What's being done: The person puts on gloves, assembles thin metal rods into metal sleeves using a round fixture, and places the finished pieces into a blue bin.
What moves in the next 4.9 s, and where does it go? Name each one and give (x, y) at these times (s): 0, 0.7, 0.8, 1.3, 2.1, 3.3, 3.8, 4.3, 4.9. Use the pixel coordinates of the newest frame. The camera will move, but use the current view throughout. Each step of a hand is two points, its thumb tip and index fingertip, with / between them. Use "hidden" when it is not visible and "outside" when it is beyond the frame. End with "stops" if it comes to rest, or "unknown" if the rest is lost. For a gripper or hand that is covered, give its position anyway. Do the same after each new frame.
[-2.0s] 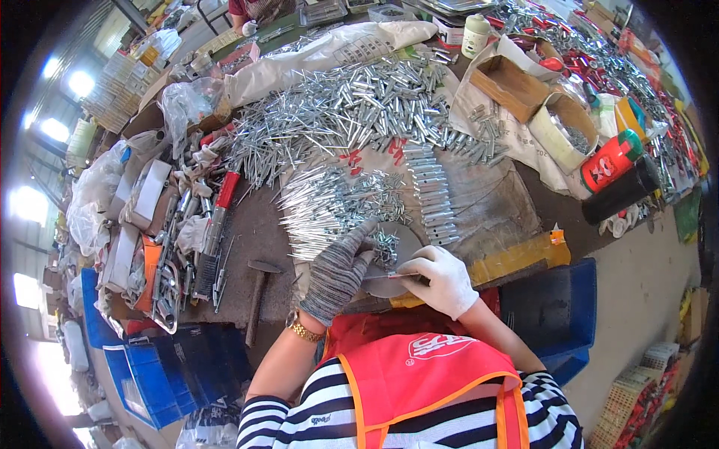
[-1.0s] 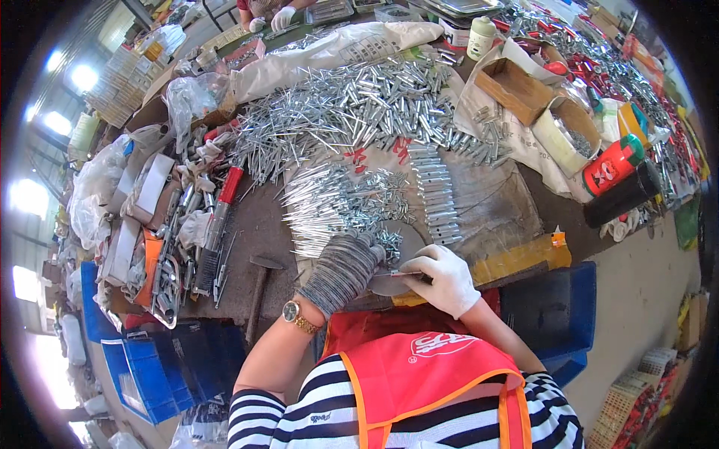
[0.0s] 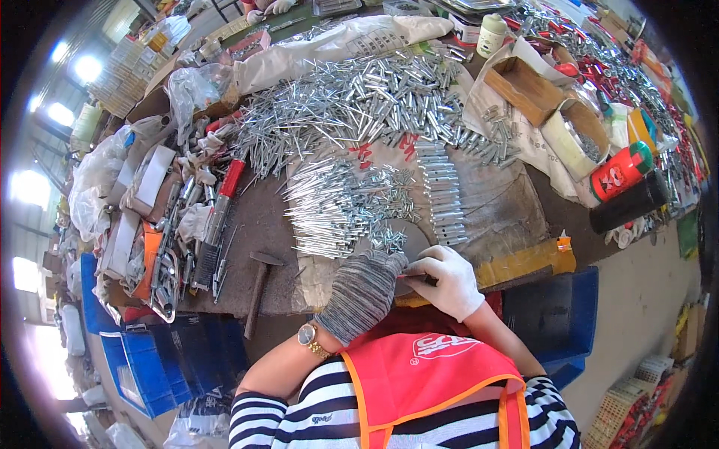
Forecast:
small hammer: (259, 284) (259, 284) (259, 284) (259, 284) (259, 284) (258, 279) (365, 297) (370, 285) (309, 265)
left hand: (394, 279)/(401, 266) (405, 281)/(410, 265) (411, 281)/(412, 266) (419, 277)/(419, 263) (391, 279)/(394, 265) (262, 276)/(247, 267) (366, 293)/(371, 275) (371, 290)/(374, 266) (321, 272)/(321, 248)

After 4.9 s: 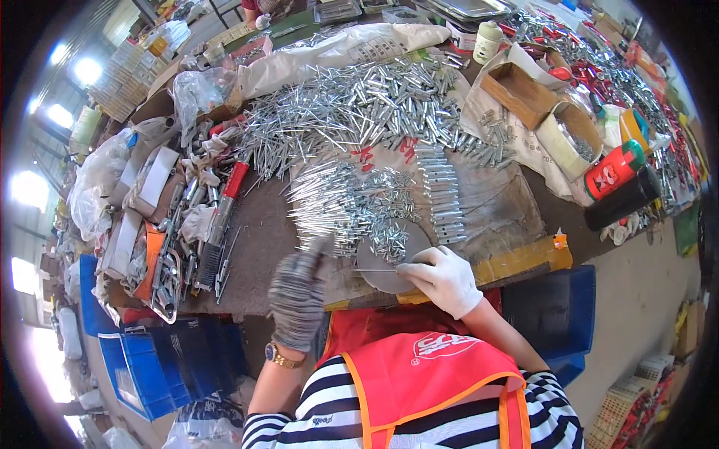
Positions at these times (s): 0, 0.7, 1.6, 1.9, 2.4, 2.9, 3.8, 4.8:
small hammer: (313, 264) (261, 272) stops
metal sleeve with thin rod: (398, 269) (408, 268) (514, 331) (509, 328) hidden hidden hidden hidden
red-tipped metal sleeve: (453, 239) (453, 239) (453, 239) (453, 239) (453, 239) (453, 239) (406, 274) (408, 274)
left hand: (325, 271)/(324, 247) (340, 265)/(339, 257) (308, 271)/(304, 263) (313, 267)/(309, 258) (318, 267)/(317, 259) (326, 267)/(327, 259) (379, 283)/(380, 274) (371, 257)/(368, 246)
right hand: (412, 279)/(403, 269) (413, 277)/(416, 262) (513, 337)/(517, 338) (516, 338)/(518, 340) (540, 240)/(544, 231) (452, 226)/(452, 216) (414, 281)/(414, 269) (416, 281)/(415, 270)

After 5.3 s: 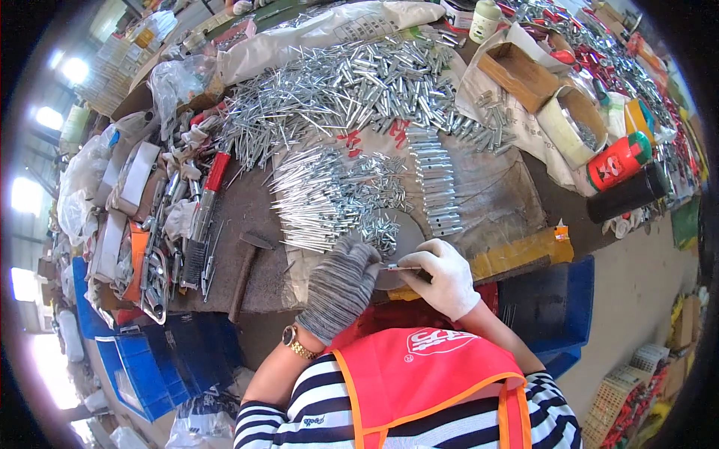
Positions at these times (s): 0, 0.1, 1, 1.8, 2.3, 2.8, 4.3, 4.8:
small hammer: (247, 266) (247, 266) (247, 266) (365, 283) (365, 277) (249, 267) stops
red-tipped metal sleeve: (399, 267) (399, 268) (397, 267) (407, 266) (407, 266) (393, 265) (509, 333) hidden
thin metal rod: (381, 267) (387, 268) (362, 268) (351, 270) (352, 269) (363, 266) (512, 314) hidden
left hand: (374, 267)/(372, 257) (382, 272)/(381, 262) (291, 262)/(274, 244) (353, 301)/(374, 269) (354, 297)/(372, 266) (254, 270)/(250, 249) (283, 263)/(281, 253) (293, 261)/(291, 251)
right hand: (406, 274)/(407, 265) (406, 275)/(406, 265) (406, 275)/(399, 265) (406, 272)/(402, 255) (406, 270)/(403, 253) (404, 272)/(397, 267) (508, 327)/(516, 327) (537, 311)/(542, 307)

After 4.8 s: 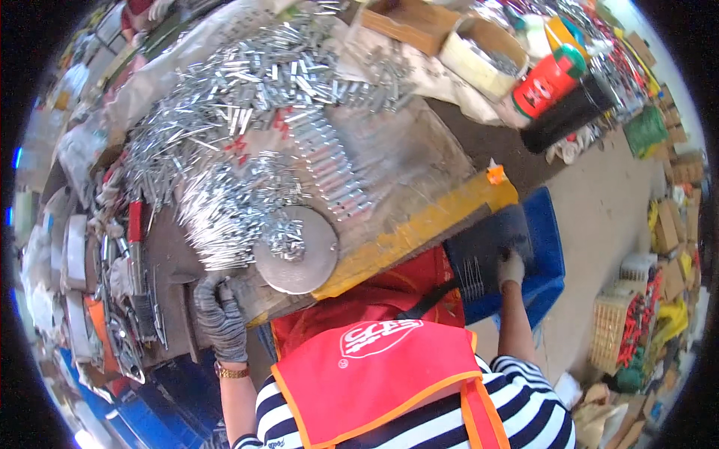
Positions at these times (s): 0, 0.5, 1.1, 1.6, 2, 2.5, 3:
red-tipped metal sleeve: (356, 210) (356, 210) (319, 257) (316, 266) stops
thin metal rod: hidden hidden (287, 271) (302, 269) stops
left hand: (222, 287)/(216, 278) (226, 284)/(220, 276) (277, 284)/(275, 273) (292, 283)/(292, 270) (294, 282)/(295, 272) (284, 265)/(281, 255) (288, 257)/(280, 251)
right hand: (500, 256)/(505, 251) (373, 204)/(366, 189) (337, 259)/(334, 249) (332, 270)/(321, 260) stops

